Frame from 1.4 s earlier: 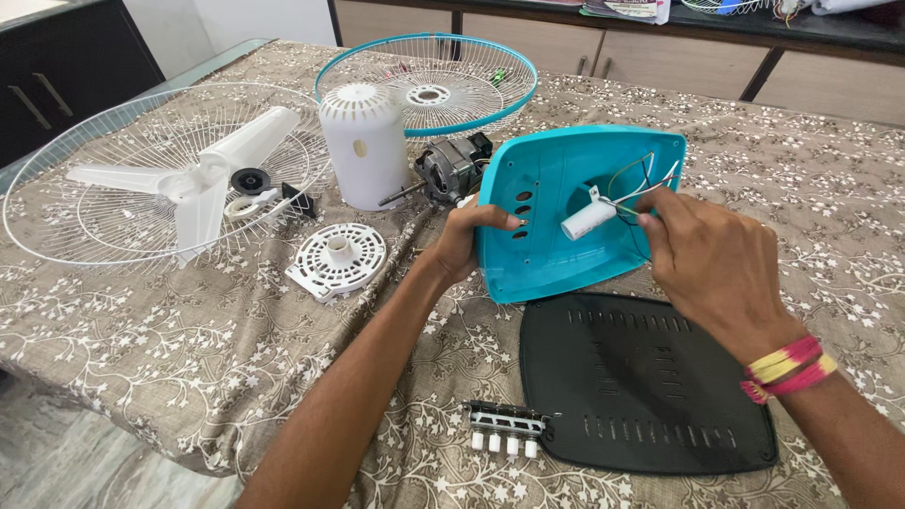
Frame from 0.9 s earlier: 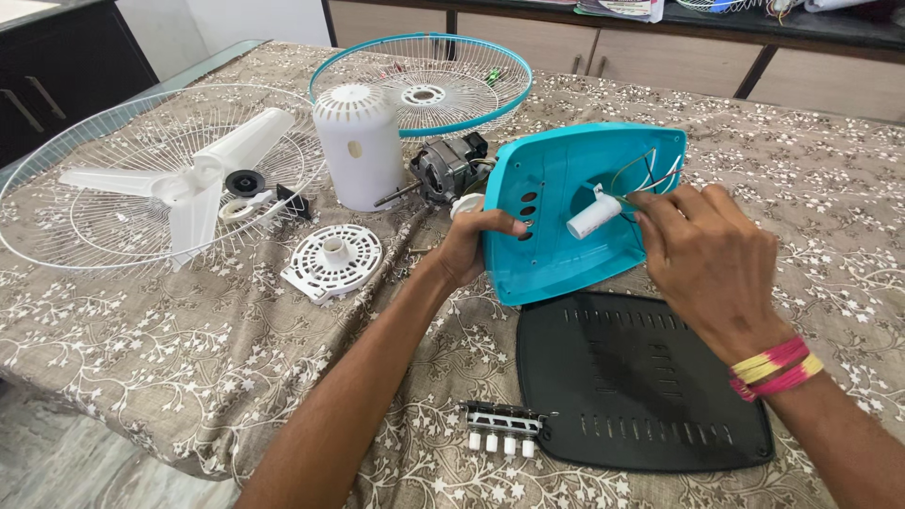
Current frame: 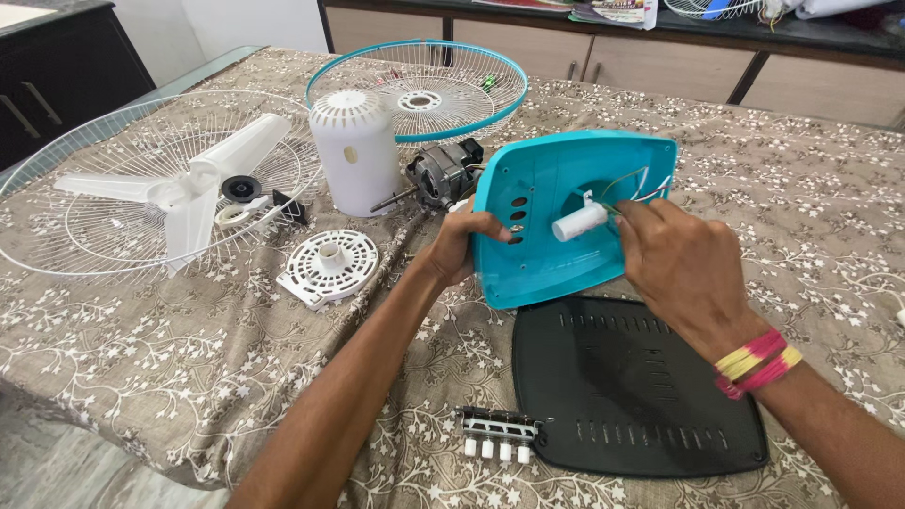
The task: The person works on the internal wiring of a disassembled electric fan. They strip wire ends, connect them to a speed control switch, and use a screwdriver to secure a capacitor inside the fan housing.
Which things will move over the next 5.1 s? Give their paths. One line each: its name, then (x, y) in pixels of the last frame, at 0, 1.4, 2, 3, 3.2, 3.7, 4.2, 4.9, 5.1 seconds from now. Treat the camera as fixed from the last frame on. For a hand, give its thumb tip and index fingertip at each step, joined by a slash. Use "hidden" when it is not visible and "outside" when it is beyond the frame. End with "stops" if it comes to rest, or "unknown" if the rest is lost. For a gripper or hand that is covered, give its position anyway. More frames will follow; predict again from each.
teal plastic fan base: (570, 215) (582, 221) (594, 227) (593, 236) stops
green-handled screwdriver: (611, 211) (602, 244) (617, 279) (653, 397) stops
thin black wire: (632, 261) (632, 261) (632, 261) (632, 261) (632, 261) (640, 273) (627, 277) (610, 282) (659, 285)
left hand: (499, 231)/(523, 188) (501, 229)/(530, 209) (505, 233)/(533, 208) (583, 277)/(587, 272) (586, 298)/(595, 286) (582, 300)/(607, 261) (596, 304)/(626, 270) (617, 318)/(611, 302) (628, 303)/(625, 286)
right hand: (618, 224)/(622, 209) (594, 257)/(574, 208) (610, 289)/(602, 233) (648, 329)/(670, 284) (640, 326)/(663, 270) (631, 300)/(625, 284) (658, 312)/(643, 292) (716, 241)/(728, 236) (702, 263)/(696, 248)

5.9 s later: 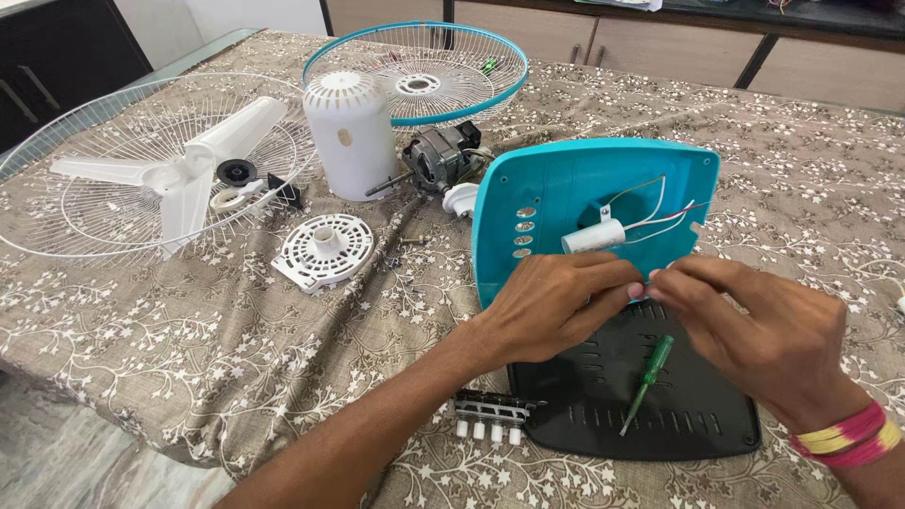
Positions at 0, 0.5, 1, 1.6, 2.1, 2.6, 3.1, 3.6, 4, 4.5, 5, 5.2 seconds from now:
thin black wire: (645, 290) (643, 302) (637, 291) (641, 287) (637, 288) (636, 274) (606, 265) (630, 292) (635, 296) (629, 294) (621, 301) (620, 298)
left hand: (634, 295)/(635, 289) (616, 320)/(622, 303) (621, 301)/(622, 287) (617, 302)/(625, 284) (619, 301)/(622, 285) (610, 280)/(625, 248) (594, 281)/(619, 243) (613, 295)/(623, 286) (610, 293)/(621, 284) (613, 299)/(618, 290) (605, 295)/(613, 287) (613, 288)/(614, 273)
right hand: (662, 304)/(668, 282) (672, 304)/(657, 311) (655, 306)/(652, 282) (678, 268)/(659, 314) (646, 295)/(654, 284) (708, 257)/(667, 303) (625, 301)/(618, 278) (639, 285)/(650, 280) (668, 264)/(661, 292) (640, 298)/(649, 286) (685, 269)/(671, 324) (644, 307)/(663, 277)

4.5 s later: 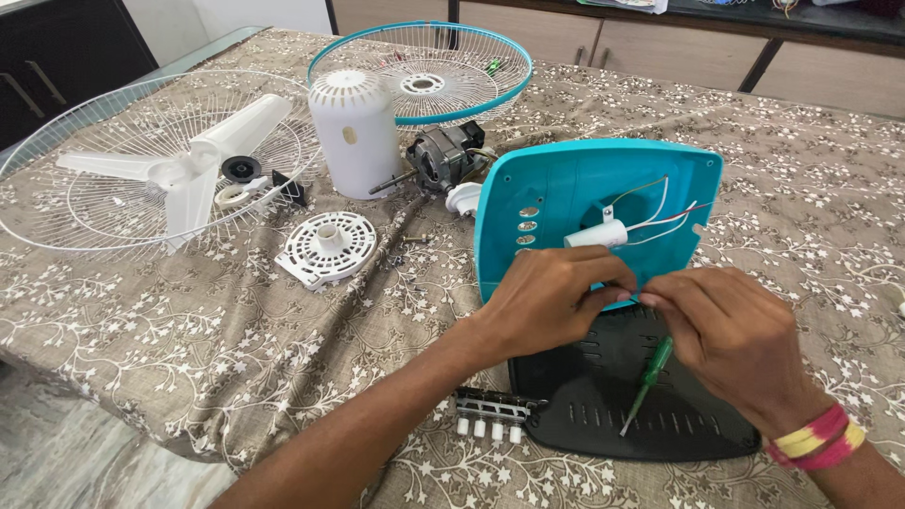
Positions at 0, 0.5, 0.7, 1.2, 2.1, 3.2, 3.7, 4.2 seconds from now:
speed switch with white buttons: (492, 411) (492, 411) (492, 411) (492, 411) hidden (580, 310) (588, 275) (567, 285)
thin black wire: (636, 293) (628, 299) (627, 296) (632, 271) (604, 269) (606, 269) (623, 261) (601, 269)
left hand: (620, 298)/(624, 289) (612, 294)/(619, 286) (619, 287)/(620, 273) (628, 273)/(625, 260) (567, 381)/(545, 350) (607, 346)/(580, 292) (603, 286)/(569, 237) (561, 275)/(587, 254)
right hand: (646, 297)/(655, 285) (691, 270)/(676, 324) (650, 307)/(668, 277) (620, 293)/(635, 258) (621, 291)/(615, 277) (636, 283)/(631, 273) (646, 267)/(638, 261) (623, 289)/(619, 278)

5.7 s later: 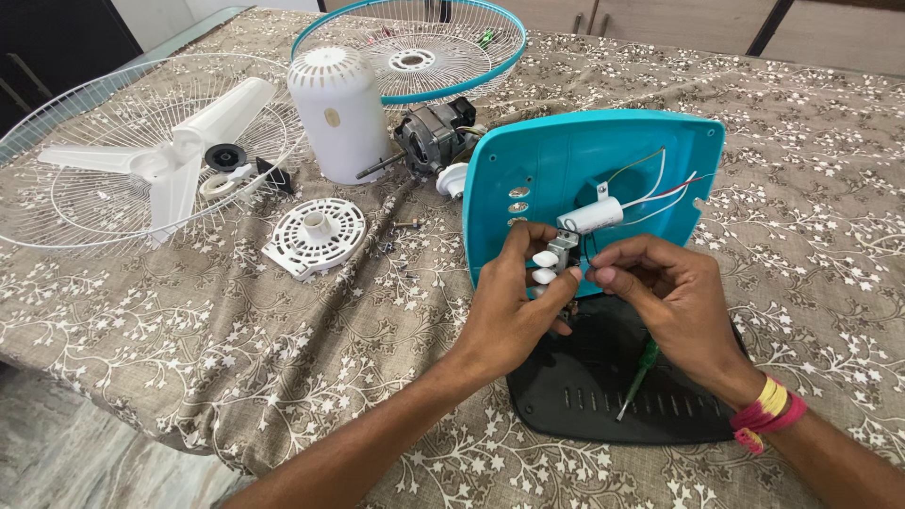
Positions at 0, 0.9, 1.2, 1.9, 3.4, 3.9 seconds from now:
speed switch with white buttons: (557, 262) (565, 256) (575, 266) (576, 271) (559, 267) (562, 273)
left hand: (576, 270)/(558, 240) (581, 274)/(573, 249) (582, 289)/(577, 239) (591, 290)/(581, 248) (578, 280)/(566, 261) (578, 287)/(557, 261)
right hand: (604, 274)/(597, 265) (602, 277)/(602, 258) (583, 295)/(610, 265) (605, 277)/(611, 270) (596, 278)/(599, 264) (596, 276)/(601, 269)

